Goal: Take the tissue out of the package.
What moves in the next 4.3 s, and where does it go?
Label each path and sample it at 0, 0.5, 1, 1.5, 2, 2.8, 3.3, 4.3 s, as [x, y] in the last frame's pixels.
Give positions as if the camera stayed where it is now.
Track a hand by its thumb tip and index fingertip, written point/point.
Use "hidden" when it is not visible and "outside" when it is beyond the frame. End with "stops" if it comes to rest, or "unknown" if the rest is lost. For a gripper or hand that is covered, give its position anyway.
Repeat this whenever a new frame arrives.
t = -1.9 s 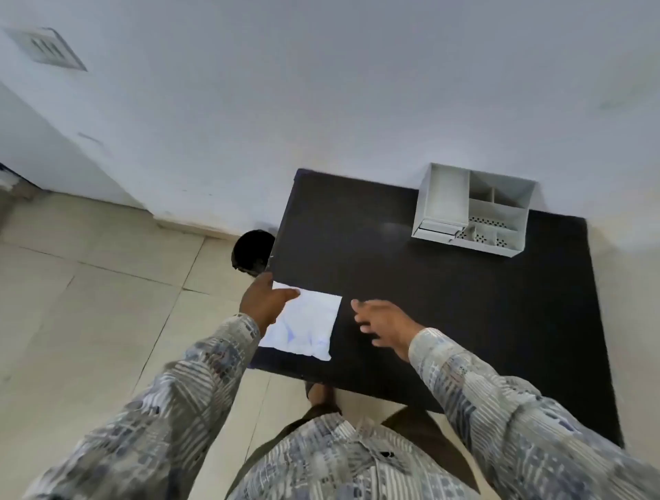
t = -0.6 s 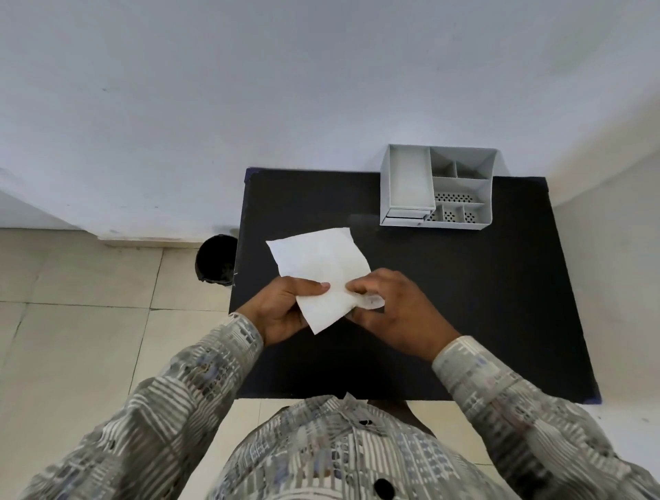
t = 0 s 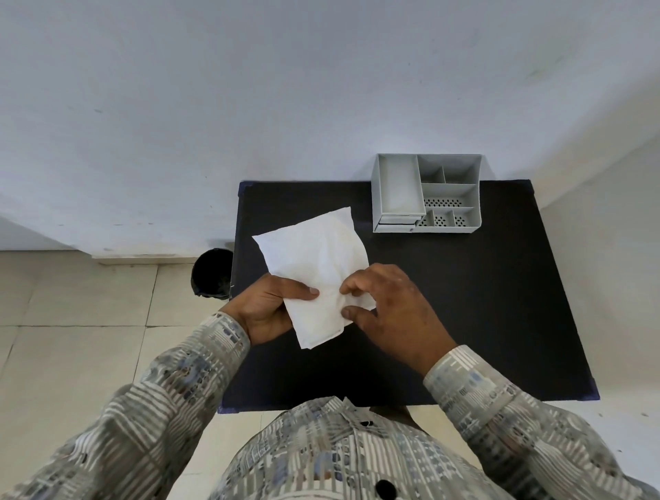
white wrapping paper with blue print: [317, 270] [326, 289] [321, 269] [328, 274] [322, 255] [324, 274] [329, 281] [343, 279]
left hand: [319, 299]/[336, 269] [326, 315]/[337, 277] [324, 308]/[343, 269] [327, 309]/[340, 266] [325, 274]/[338, 246] [321, 307]/[339, 271] [334, 324]/[341, 278] [359, 332]/[348, 281]
right hand: [345, 311]/[345, 294] [351, 333]/[348, 328] [348, 314]/[354, 296] [353, 326]/[359, 319] [357, 307]/[360, 272] [356, 319]/[367, 262] [359, 330]/[360, 273] [369, 326]/[380, 280]

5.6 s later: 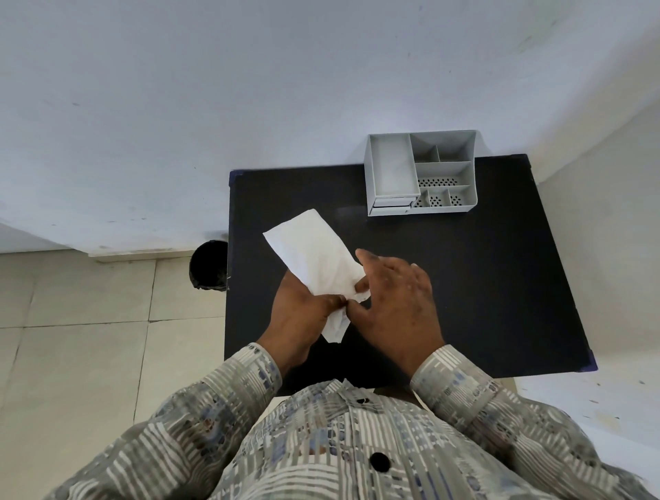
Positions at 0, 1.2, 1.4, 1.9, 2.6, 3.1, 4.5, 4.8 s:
white wrapping paper with blue print: [319, 263] [317, 273] [324, 270] [322, 275] [305, 236] [303, 230] [327, 247] [316, 274]
left hand: [346, 297]/[329, 262] [345, 303]/[322, 270] [352, 299]/[333, 270] [346, 308]/[335, 274] [321, 274]/[319, 237] [329, 300]/[328, 239] [340, 289]/[342, 264] [328, 297]/[327, 264]
right hand: [349, 298]/[360, 252] [354, 290]/[372, 244] [350, 296]/[372, 244] [359, 291]/[371, 254] [362, 287]/[359, 250] [363, 288]/[355, 245] [375, 299]/[371, 266] [375, 291]/[367, 265]

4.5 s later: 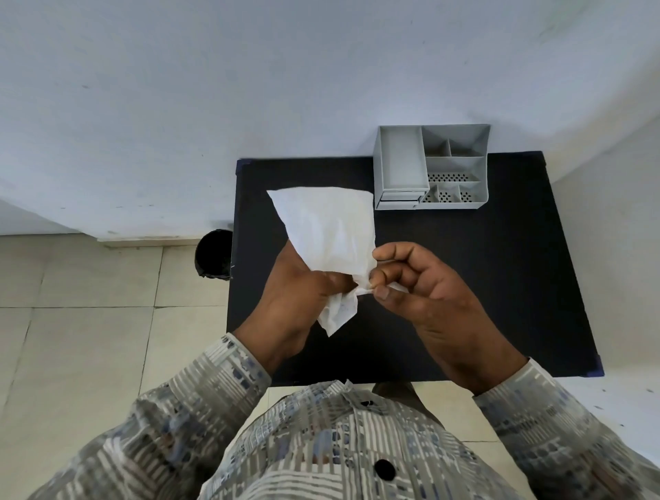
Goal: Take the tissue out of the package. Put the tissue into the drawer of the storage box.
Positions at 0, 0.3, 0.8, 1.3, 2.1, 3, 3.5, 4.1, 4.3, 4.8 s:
white wrapping paper with blue print: [330, 237] [317, 263] [326, 272] [324, 275] [321, 284] [314, 305] [305, 303] [341, 309] stops
soft white tissue: hidden hidden hidden hidden hidden [366, 308] [362, 312] [431, 277] [444, 259] [447, 234]
left hand: [342, 281]/[345, 256] [330, 289]/[330, 255] [299, 246]/[322, 249] [273, 230]/[319, 250] [297, 245]/[297, 272] [275, 296]/[266, 287] [316, 353]/[320, 305] [356, 292]/[369, 246] [410, 299]/[420, 266] [450, 247]/[444, 240]
right hand: [377, 293]/[375, 259] [377, 284]/[370, 257] [359, 308]/[355, 301] [361, 276]/[343, 244] [357, 288]/[340, 283] [362, 312]/[356, 305] [381, 313]/[380, 311] [448, 258]/[437, 254] [467, 237]/[455, 235] [499, 192]/[484, 195]

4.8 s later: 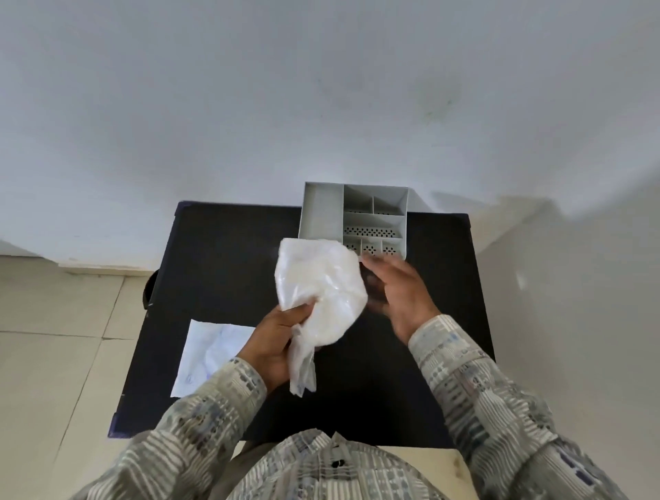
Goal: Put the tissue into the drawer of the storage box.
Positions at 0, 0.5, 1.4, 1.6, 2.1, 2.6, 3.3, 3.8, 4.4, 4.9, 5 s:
soft white tissue: [321, 291] [357, 290] [356, 326] [329, 305] [355, 297] [331, 307] [353, 276] [349, 265] [357, 281] [352, 274] [338, 270]
small grey plastic drawer: [319, 248] [319, 248] [319, 248] [319, 248] [319, 248] [319, 248] [315, 245] [311, 244] [313, 258] [308, 252] [304, 237]
left hand: [317, 304]/[323, 297] [323, 340]/[333, 311] [353, 327]/[346, 308] [315, 314]/[316, 298] [343, 287]/[337, 277] [327, 286]/[331, 280] [304, 242]/[305, 243] [305, 251]/[308, 248] [302, 290]/[296, 285] [302, 275]/[301, 291] [311, 269]/[312, 284]
right hand: [361, 256]/[362, 256] [361, 306]/[358, 290] [405, 255]/[386, 265] [364, 333]/[363, 304] [362, 314]/[357, 300] [354, 310]/[342, 300] [361, 293]/[361, 279] [353, 281]/[359, 270] [360, 298]/[365, 284] [353, 288]/[356, 276] [343, 281]/[343, 272]

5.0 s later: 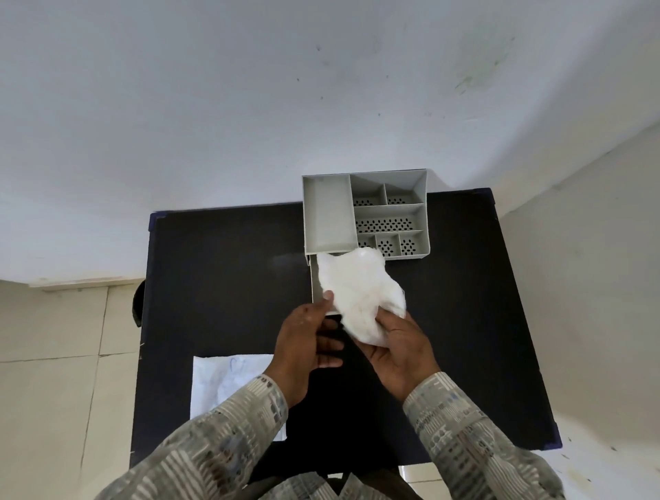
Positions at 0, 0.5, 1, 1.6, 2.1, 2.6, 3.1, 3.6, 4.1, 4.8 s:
soft white tissue: [362, 292] [335, 296] [339, 284] [330, 277] [335, 279] [330, 268] [339, 262] [326, 271] [334, 268] [329, 263]
small grey plastic drawer: [318, 285] [318, 285] [318, 285] [318, 285] [318, 285] [318, 285] [331, 275] [329, 277] [328, 277] [323, 269]
left hand: [331, 298]/[332, 312] [324, 307]/[301, 286] [315, 280]/[321, 275] [341, 325]/[335, 287] [322, 286]/[320, 275] [321, 319]/[327, 283] [329, 305]/[334, 260] [321, 313]/[323, 302] [329, 307]/[326, 281] [311, 300]/[317, 284]
right hand: [371, 307]/[368, 293] [357, 300]/[363, 293] [352, 286]/[356, 286] [351, 277]/[354, 269] [341, 326]/[337, 301] [340, 314]/[329, 281] [349, 305]/[341, 267] [346, 306]/[343, 271] [354, 311]/[336, 271] [353, 295]/[344, 270]

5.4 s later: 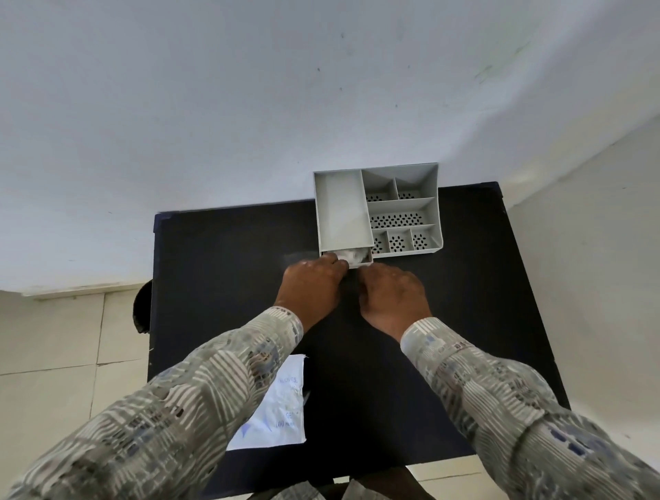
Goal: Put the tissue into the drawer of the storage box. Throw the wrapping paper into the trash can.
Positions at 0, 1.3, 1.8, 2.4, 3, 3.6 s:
white wrapping paper with blue print: [275, 410] [242, 427] outside outside outside outside
left hand: [330, 285]/[332, 279] [255, 419]/[234, 391] outside outside outside outside
right hand: [365, 290]/[363, 281] [257, 411]/[243, 415] outside outside outside outside

